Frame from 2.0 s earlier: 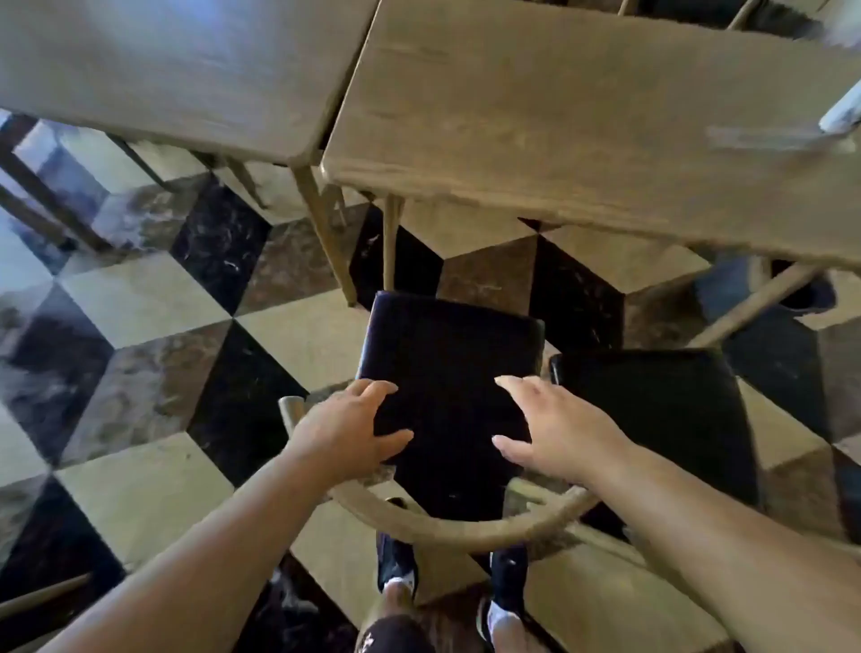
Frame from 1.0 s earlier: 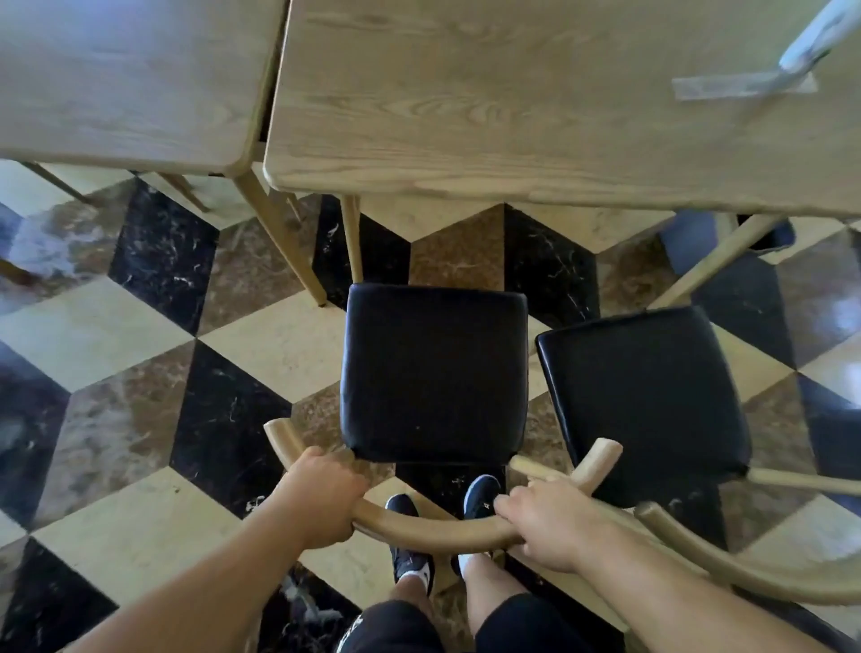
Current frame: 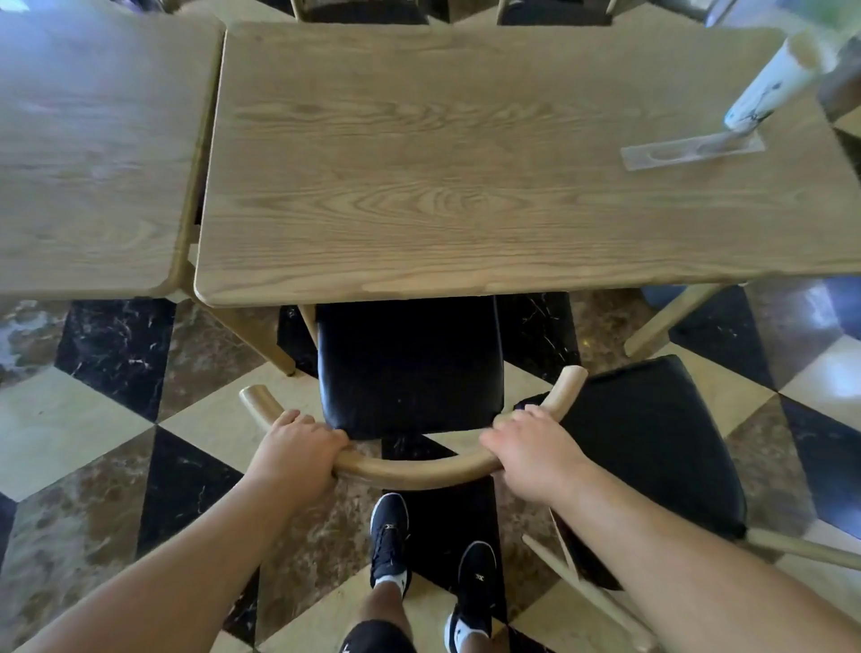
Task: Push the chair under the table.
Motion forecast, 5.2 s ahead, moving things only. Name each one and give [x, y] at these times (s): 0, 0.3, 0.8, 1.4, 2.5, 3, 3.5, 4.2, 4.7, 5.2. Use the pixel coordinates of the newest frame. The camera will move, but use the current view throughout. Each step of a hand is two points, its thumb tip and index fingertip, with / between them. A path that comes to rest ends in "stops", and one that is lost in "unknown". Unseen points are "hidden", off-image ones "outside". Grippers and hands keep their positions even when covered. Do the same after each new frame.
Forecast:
wooden chair with black seat: [410, 374] [408, 359] [407, 353] [407, 345] stops
wooden chair with black seat: [652, 451] [652, 451] [652, 451] [652, 451] [652, 451] [652, 451] [676, 490] [659, 407] [679, 366] [696, 339]
left hand: [333, 464]/[343, 450] [338, 426]/[342, 415] [344, 413]/[344, 394] [630, 446]/[610, 393] [803, 552]/[764, 498] [857, 650]/[802, 586] outside [699, 529]/[699, 513] [703, 456]/[702, 440] [691, 389]/[688, 374]
right hand: [495, 461]/[491, 445] [497, 420]/[490, 408] [486, 415]/[488, 389] [734, 464]/[744, 420] outside outside outside [841, 537]/[829, 516] [831, 464]/[826, 452] [812, 398]/[809, 383]

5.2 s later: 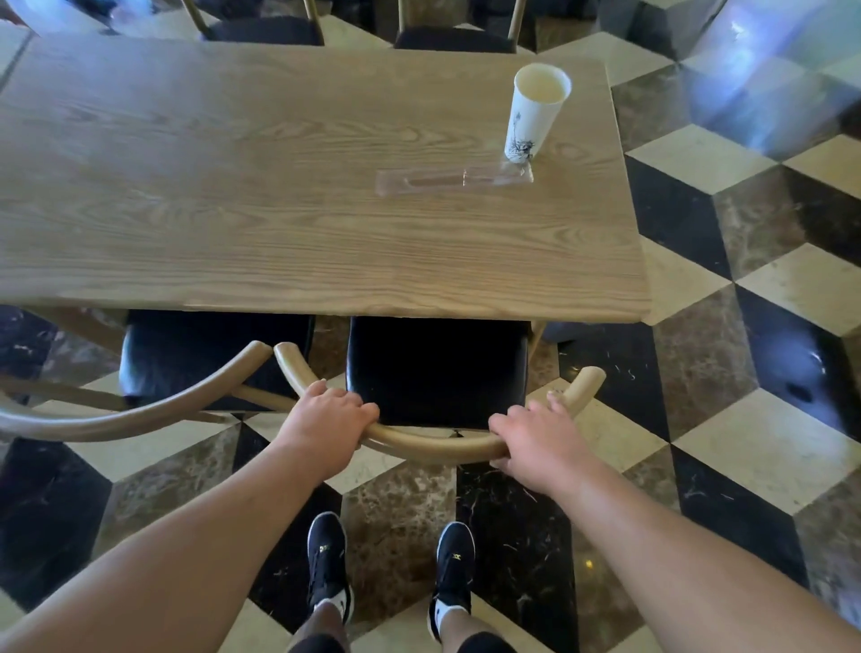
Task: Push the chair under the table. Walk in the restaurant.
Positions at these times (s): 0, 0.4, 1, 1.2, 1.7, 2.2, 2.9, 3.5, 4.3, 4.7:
wooden chair with black seat: [209, 361] [209, 361] [189, 360] [176, 357] [90, 338] stops
wooden chair with black seat: [437, 377] [426, 371] [394, 362] [386, 361] [404, 379] stops
left hand: [360, 430]/[371, 413] [310, 396]/[331, 367] [159, 417]/[154, 403] [158, 417]/[153, 401] [214, 301]/[220, 248] unknown
right hand: [492, 454]/[498, 437] [475, 441]/[481, 414] [324, 409]/[343, 397] [321, 418]/[341, 404] [295, 280]/[346, 227] unknown

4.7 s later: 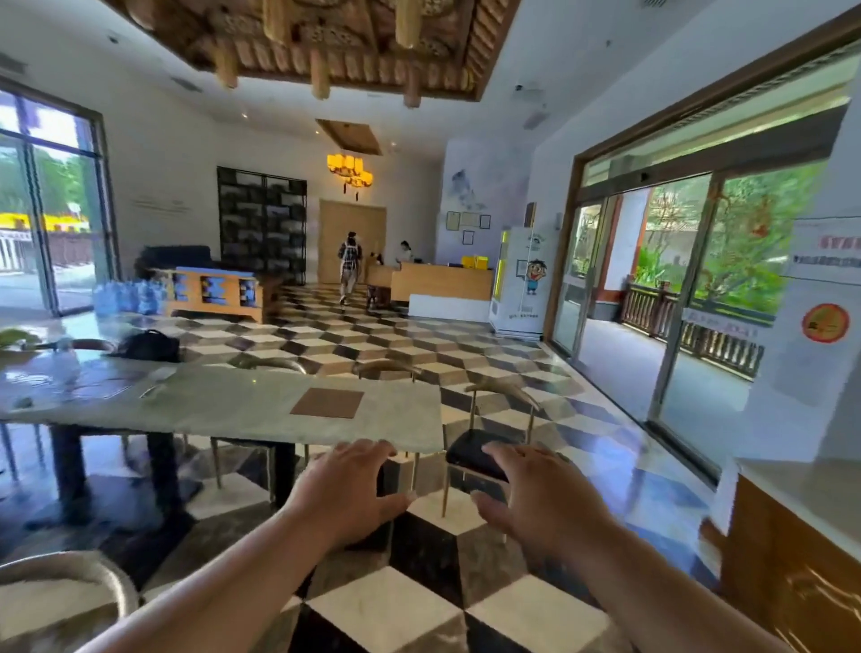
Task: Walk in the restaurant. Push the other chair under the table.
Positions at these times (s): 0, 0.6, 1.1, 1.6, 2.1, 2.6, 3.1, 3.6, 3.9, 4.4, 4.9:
wooden chair with black seat: [61, 592] [61, 592] [61, 592] [61, 592] [61, 592] [61, 592] [61, 592] outside outside outside outside
left hand: [420, 489]/[398, 445] [368, 375]/[351, 361] [294, 327]/[271, 319] [183, 312]/[163, 305] [26, 364]/[8, 370] outside [58, 561]/[44, 590] [98, 585]/[85, 601] [51, 628]/[38, 646] outside outside
right hand: [469, 484]/[481, 432] [405, 358]/[411, 346] [320, 320]/[320, 310] [219, 300]/[217, 291] [80, 334]/[68, 336] outside [30, 543]/[6, 568] [39, 569]/[25, 584] outside outside outside

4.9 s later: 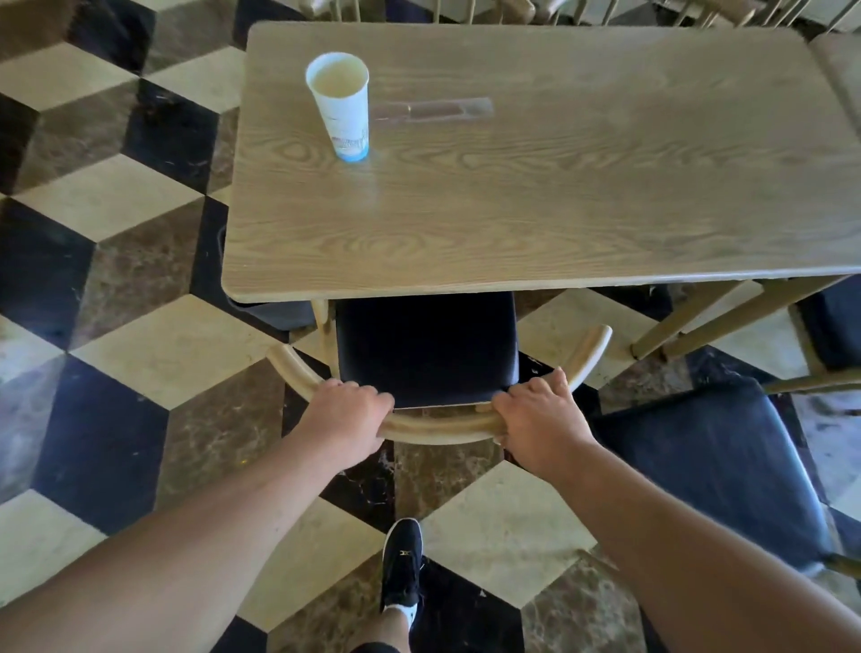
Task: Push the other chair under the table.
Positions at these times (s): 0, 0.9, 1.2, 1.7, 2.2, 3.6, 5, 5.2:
wooden chair with black seat: [426, 353] [427, 336] [427, 336] [427, 336] [427, 336] [427, 336] [480, 340] [485, 336]
wooden chair with black seat: [727, 471] [727, 471] [727, 471] [727, 471] [730, 511] [680, 358] [690, 325] [690, 325]
left hand: [386, 430]/[384, 407] [789, 551]/[754, 516] outside outside outside [760, 466]/[744, 441] [567, 384]/[557, 347] [569, 381]/[556, 345]
right hand: [503, 430]/[502, 408] outside outside outside outside outside/[844, 438] [689, 375]/[677, 349] [689, 376]/[672, 347]

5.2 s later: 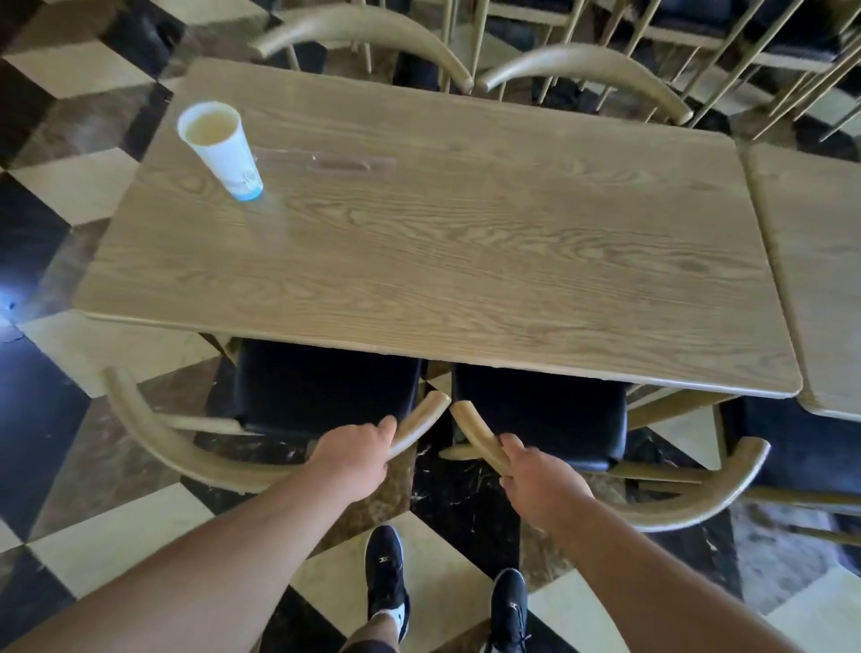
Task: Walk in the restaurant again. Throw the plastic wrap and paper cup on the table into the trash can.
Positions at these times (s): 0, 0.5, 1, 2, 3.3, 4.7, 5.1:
wooden chair with black seat: [326, 393] [233, 182] stops
wooden chair with black seat: [541, 417] [531, 455] stops
left hand: [385, 456]/[386, 416] [419, 209]/[294, 75] unknown
right hand: [506, 474]/[504, 439] [612, 178]/outside unknown

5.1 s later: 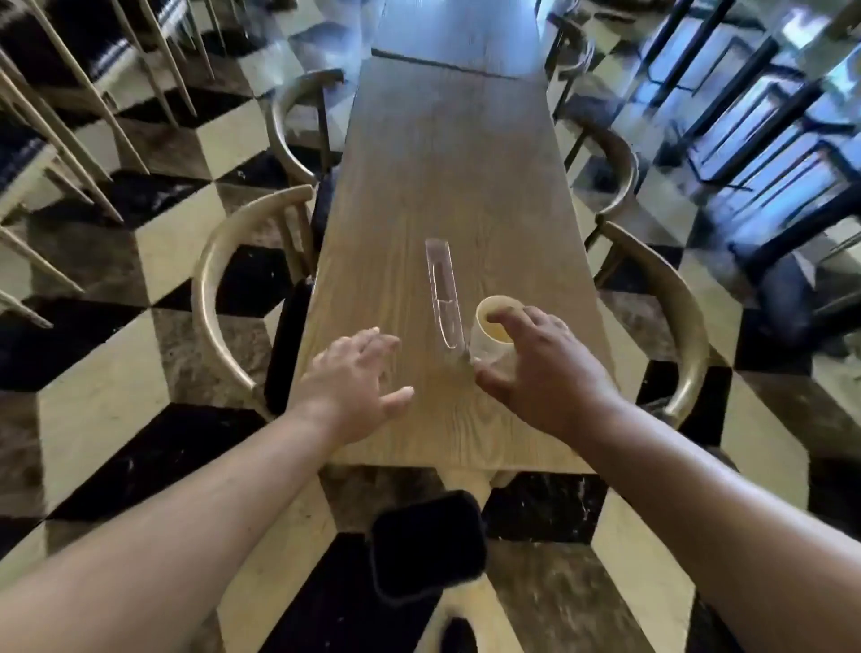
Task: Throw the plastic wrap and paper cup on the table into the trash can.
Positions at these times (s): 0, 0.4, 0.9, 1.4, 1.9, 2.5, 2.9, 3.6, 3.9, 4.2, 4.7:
clear plastic wrapper: [444, 294] [444, 294] [404, 294] [404, 392] [411, 496] hidden hidden hidden hidden hidden hidden
white paper cup: [494, 327] [494, 327] [494, 327] [494, 327] [494, 327] [494, 327] [494, 327] [487, 323] [444, 345] [423, 395] [411, 497]
left hand: [415, 383]/[393, 331] [395, 385]/[369, 348] stops
right hand: [472, 362]/[487, 312] [395, 337]/[416, 292] [416, 316]/[407, 286] [406, 402]/[411, 394] [426, 510]/[430, 515] [437, 427]/[433, 425] [466, 388]/[477, 387] [454, 347]/[487, 330] [421, 375]/[448, 340] [405, 433]/[427, 384] [402, 527]/[416, 457]

